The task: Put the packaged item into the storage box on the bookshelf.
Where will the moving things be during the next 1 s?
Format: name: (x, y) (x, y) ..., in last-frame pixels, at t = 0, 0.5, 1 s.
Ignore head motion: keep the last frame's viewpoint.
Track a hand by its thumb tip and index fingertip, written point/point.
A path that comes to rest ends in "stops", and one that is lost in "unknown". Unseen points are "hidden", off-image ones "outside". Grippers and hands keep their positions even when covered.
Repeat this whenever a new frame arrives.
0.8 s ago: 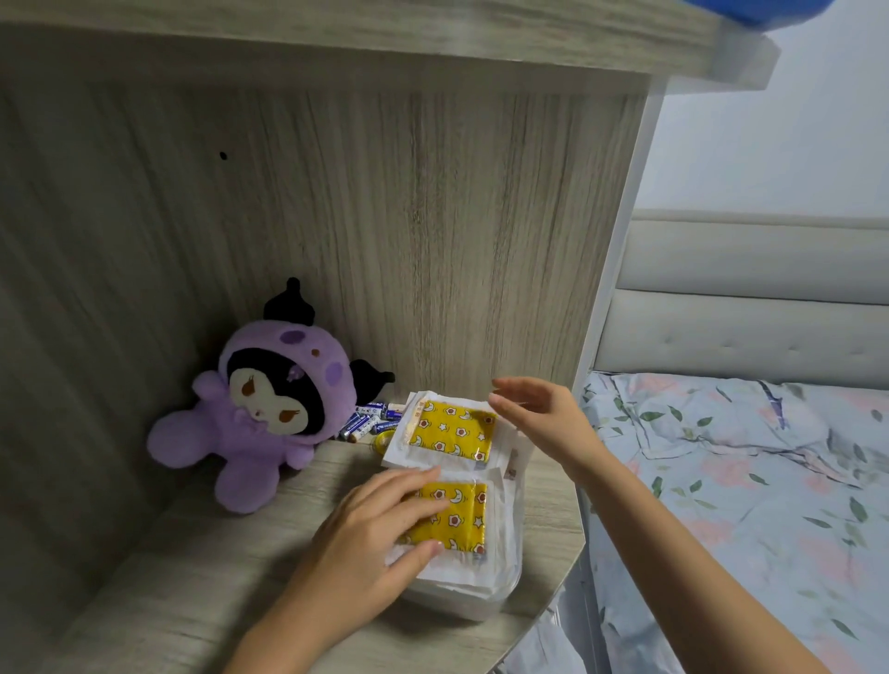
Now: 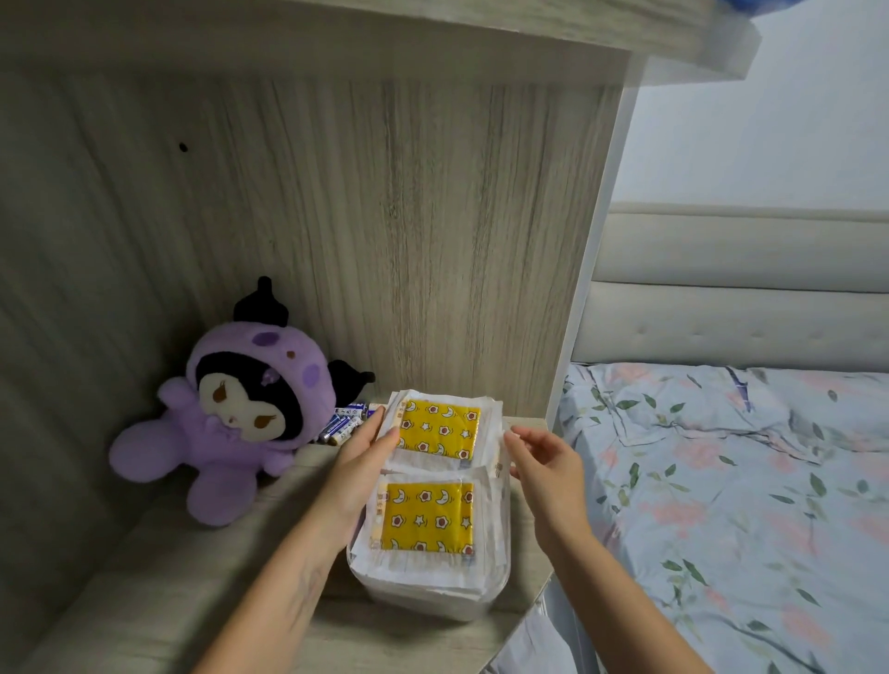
left hand: (397, 429)/(394, 403) (386, 417)/(397, 410) (392, 409)/(411, 417)
right hand: (506, 437)/(503, 433) (525, 416)/(524, 402) (502, 408)/(472, 411)

